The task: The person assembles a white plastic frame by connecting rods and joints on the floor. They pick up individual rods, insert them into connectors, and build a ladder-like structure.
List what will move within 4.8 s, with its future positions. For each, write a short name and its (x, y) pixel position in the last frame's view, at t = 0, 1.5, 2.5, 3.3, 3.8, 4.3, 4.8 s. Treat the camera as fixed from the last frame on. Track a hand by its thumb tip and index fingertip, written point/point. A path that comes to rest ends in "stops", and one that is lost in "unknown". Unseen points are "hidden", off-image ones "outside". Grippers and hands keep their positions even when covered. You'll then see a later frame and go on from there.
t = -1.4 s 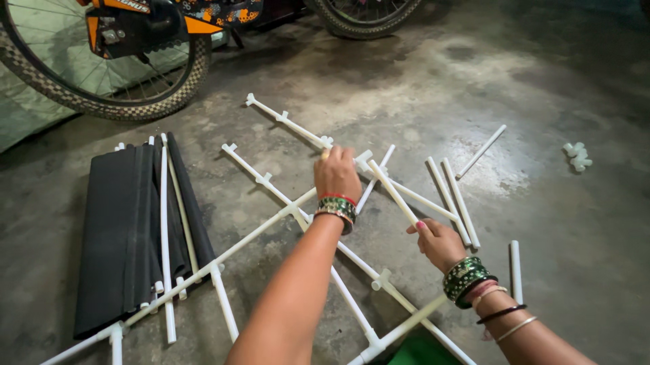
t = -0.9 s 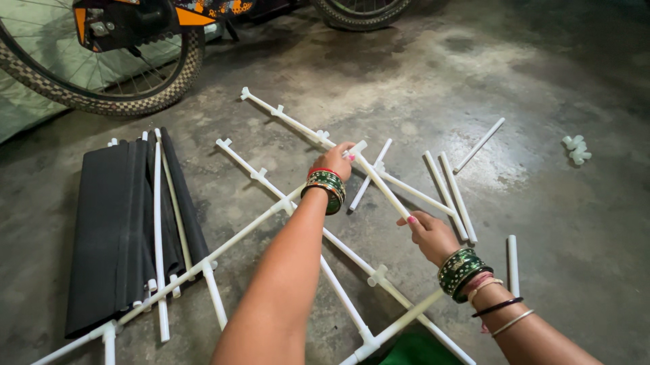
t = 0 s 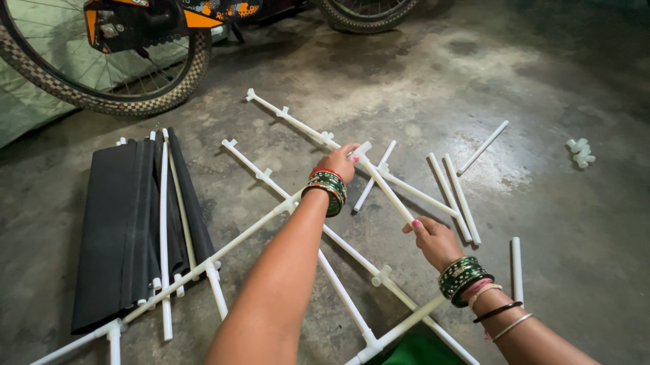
white ladder-like plastic frame: (269, 289) (265, 294) (263, 296) (265, 297) (258, 305) (227, 357) (231, 349)
short white plastic rod: (395, 200) (388, 198) (388, 204) (384, 203) (379, 203) (385, 233) (402, 215)
left hand: (353, 159)/(356, 146) (347, 141)/(339, 136) (340, 153)/(330, 144) (336, 153)/(325, 146) (283, 224)/(262, 205) (223, 281)/(196, 284) (210, 297)/(216, 297)
right hand: (415, 221)/(407, 232) (459, 201)/(428, 213) (493, 217)/(451, 224) (460, 215)/(429, 231) (434, 224)/(427, 232) (364, 326)/(364, 289) (349, 318)/(360, 312)

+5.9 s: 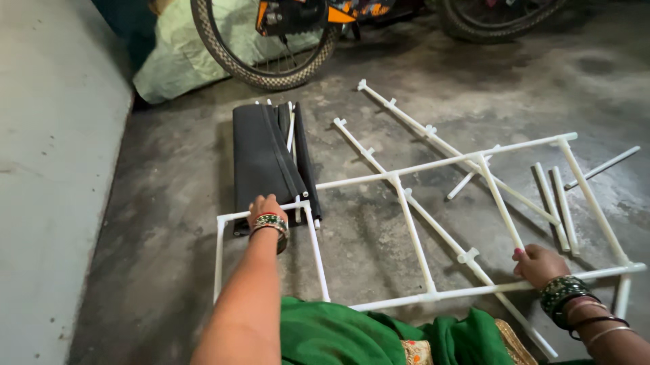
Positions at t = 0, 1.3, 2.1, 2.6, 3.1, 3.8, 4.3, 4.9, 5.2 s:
white ladder-like plastic frame: (416, 238) (392, 236) (408, 232) (445, 220) (478, 206) (626, 111) outside outside outside
left hand: (277, 212)/(274, 204) (307, 185)/(298, 189) (321, 178)/(322, 178) (292, 177)/(283, 163) (310, 165)/(310, 173) outside/(464, 21) outside outside outside
right hand: (515, 251)/(516, 259) (352, 185)/(351, 180) (358, 179)/(359, 174) (391, 159)/(392, 155) (424, 149)/(424, 128) outside unknown

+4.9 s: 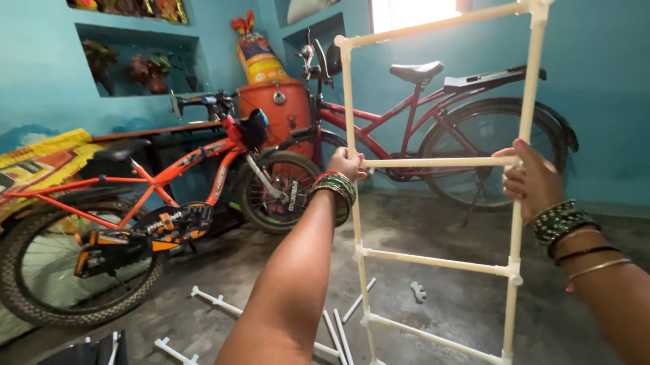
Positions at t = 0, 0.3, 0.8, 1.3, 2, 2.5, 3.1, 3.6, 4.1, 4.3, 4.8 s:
white ladder-like plastic frame: (437, 213) (434, 207) (433, 210) (428, 201) (426, 205) (424, 203) (425, 205) (423, 206) (426, 213) (427, 217) (424, 222)
left hand: (362, 153)/(358, 153) (359, 154)/(355, 150) (365, 147)/(366, 148) (353, 155)/(351, 154) (357, 159)/(354, 160) (361, 184)/(356, 183) (363, 183)/(364, 188) (359, 188)/(356, 190) (361, 198)/(361, 202) (360, 200)/(356, 201) (369, 242)/(361, 239)
right hand: (518, 142)/(497, 159) (488, 141)/(493, 151) (504, 141)/(500, 155) (484, 138)/(489, 150) (482, 154)/(490, 163) (490, 169)/(496, 181) (488, 184)/(494, 192) (487, 188)/(495, 194) (491, 203)/(494, 209) (492, 211)/(497, 213) (469, 246)/(492, 244)

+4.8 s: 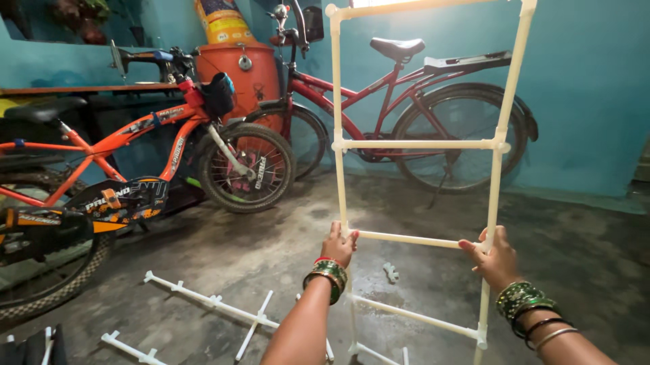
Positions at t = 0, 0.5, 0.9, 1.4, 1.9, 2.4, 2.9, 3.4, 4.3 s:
white ladder-like plastic frame: (416, 213) (426, 217) (427, 217) (430, 224) (433, 232) (434, 240) (433, 234) (449, 283) (495, 299)
left hand: (356, 233)/(347, 230) (363, 219)/(351, 221) (368, 230)/(353, 229) (366, 247)/(352, 247) (360, 301)/(353, 285) (358, 294)/(352, 286) (369, 301)/(357, 292) (376, 312)/(365, 301) (355, 316)/(346, 306)
right hand: (463, 239)/(485, 237) (464, 243)/(490, 241) (467, 245)/(490, 240) (476, 254)/(487, 251) (476, 316)/(483, 310) (475, 318)/(483, 319) (484, 305)/(489, 309) (493, 331)/(497, 351) (469, 329)/(466, 340)

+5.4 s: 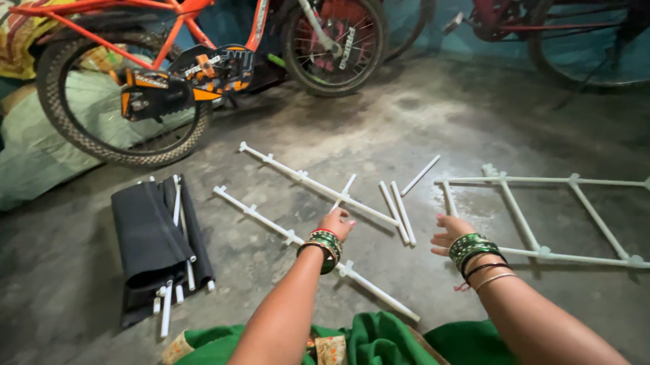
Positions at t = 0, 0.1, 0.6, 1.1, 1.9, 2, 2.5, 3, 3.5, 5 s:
long white rod with connectors: (305, 245) (305, 245) (305, 245) (298, 232) (296, 231) (295, 231) (290, 232) (284, 229) (283, 225) (277, 227)
long white rod with connectors: (317, 186) (317, 186) (317, 186) (317, 186) (317, 186) (317, 186) (317, 186) (317, 186) (317, 186) (346, 182)
short white plastic rod: (494, 279) (494, 279) (494, 279) (494, 279) (387, 250) (385, 250) (387, 227) (382, 222) (352, 218) (323, 212)
left hand: (354, 224)/(345, 216) (342, 230)/(334, 223) (333, 255)/(325, 249) (349, 269)/(340, 255) (343, 273)/(338, 256) (343, 274)/(337, 255) (337, 281)/(336, 263) (323, 260)/(318, 249) (337, 250)/(335, 251) (315, 246)/(313, 245)
right hand: (439, 217)/(437, 225) (425, 227)/(427, 233) (386, 281)/(391, 272) (371, 272)/(372, 264) (395, 266)/(394, 259) (395, 272)/(391, 265) (398, 256)/(396, 240) (394, 231)/(401, 220) (373, 237)/(371, 228) (419, 231)/(426, 235)

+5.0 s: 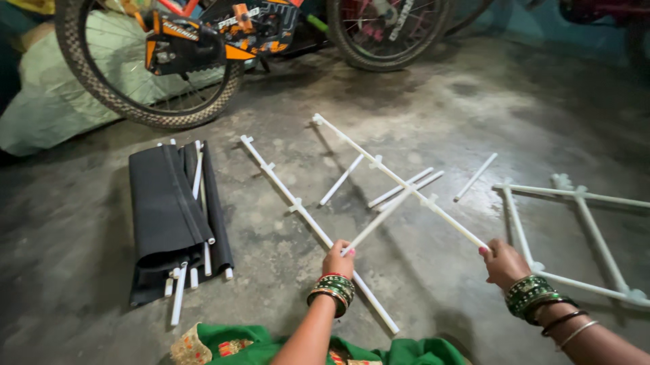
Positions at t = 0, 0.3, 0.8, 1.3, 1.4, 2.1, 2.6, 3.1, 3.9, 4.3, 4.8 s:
long white rod with connectors: (398, 180) (418, 192) (408, 192) (407, 193) (407, 192) (408, 191) (411, 196) (410, 188) (420, 189) stops
short white plastic rod: (378, 220) (384, 230) (390, 235) (385, 234) (385, 234) (389, 243) (396, 249) (402, 253) (420, 261) (413, 259) (417, 250)
left hand: (353, 250)/(350, 248) (355, 253)/(352, 251) (356, 255)/(354, 252) (353, 254)/(350, 251) (352, 254)/(350, 251) (354, 259)/(352, 255) (357, 263)/(357, 258) (361, 264)/(362, 260) (379, 267)/(380, 262) (351, 251)/(339, 241) (347, 260)/(339, 257)
right hand: (480, 249)/(486, 255) (488, 277)/(490, 280) (473, 286)/(483, 280) (467, 285)/(478, 277) (468, 285)/(479, 277) (482, 279)/(488, 274) (480, 292)/(490, 281) (467, 270)/(465, 254) (467, 249)/(466, 263) stops

